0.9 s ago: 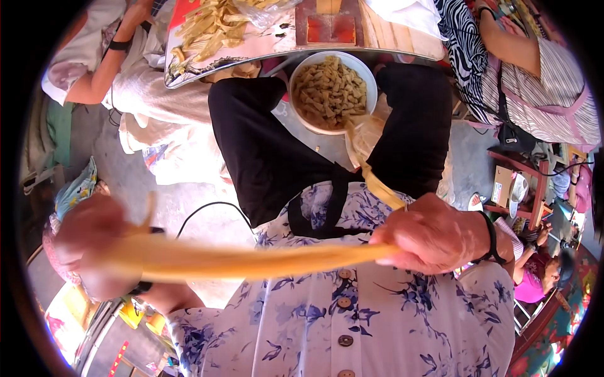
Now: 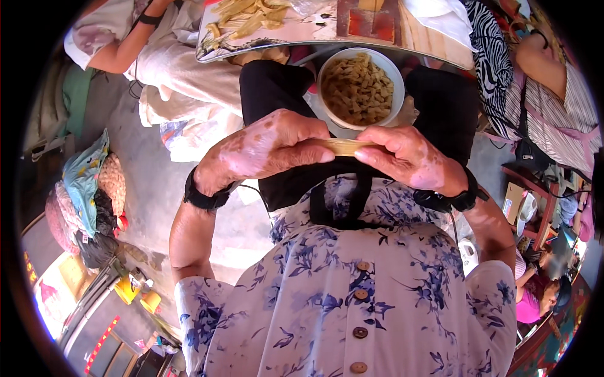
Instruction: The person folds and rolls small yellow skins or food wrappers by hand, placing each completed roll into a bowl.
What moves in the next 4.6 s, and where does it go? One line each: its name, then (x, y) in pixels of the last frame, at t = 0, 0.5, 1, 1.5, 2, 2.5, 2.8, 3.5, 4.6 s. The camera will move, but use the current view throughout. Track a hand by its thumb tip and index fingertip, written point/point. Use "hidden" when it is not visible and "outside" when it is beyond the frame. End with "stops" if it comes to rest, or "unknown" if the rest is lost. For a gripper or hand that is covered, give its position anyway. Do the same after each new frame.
long yellow tofu skin strip: (343, 147) (325, 133) (330, 135) (296, 86) (351, 103) (361, 101) (358, 106) (343, 129) (338, 127)
left hand: (335, 156)/(322, 151) (284, 122)/(267, 149) (307, 138)/(293, 150) (228, 67)/(254, 90) (344, 131)/(354, 111) (350, 134)/(358, 122) (332, 117)/(330, 104) (333, 117)/(335, 112) (337, 134)/(343, 120)
right hand: (360, 152)/(361, 149) (359, 149)/(364, 144) (360, 147)/(363, 142) (335, 115)/(337, 115) (355, 116)/(349, 130) (368, 103)/(351, 112) (364, 107)/(348, 112) (343, 135)/(350, 139) (338, 141)/(343, 136)

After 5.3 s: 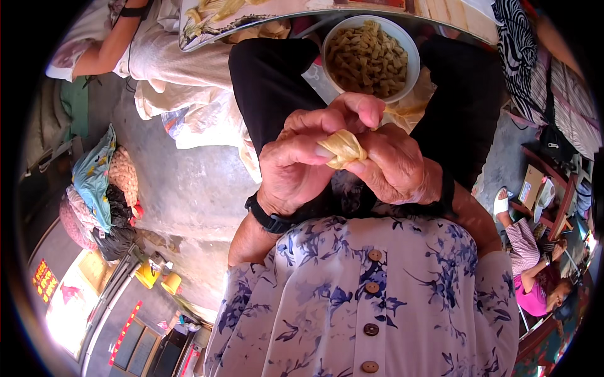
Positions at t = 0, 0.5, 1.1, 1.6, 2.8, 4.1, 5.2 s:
long yellow tofu skin strip: (343, 149) (354, 147) (367, 140) (367, 153) (365, 179) (407, 8) (322, 129)
left hand: (313, 149)/(346, 151) (350, 169)/(352, 170) (357, 140)/(370, 140) (333, 157)/(349, 145) (336, 186)/(335, 176) outside (295, 124)/(303, 102)
right hand: (347, 159)/(343, 145) (357, 154)/(356, 142) (374, 152)/(386, 115) (397, 157)/(398, 137) (387, 186)/(392, 179) (418, 12)/(420, 21) (349, 143)/(360, 140)

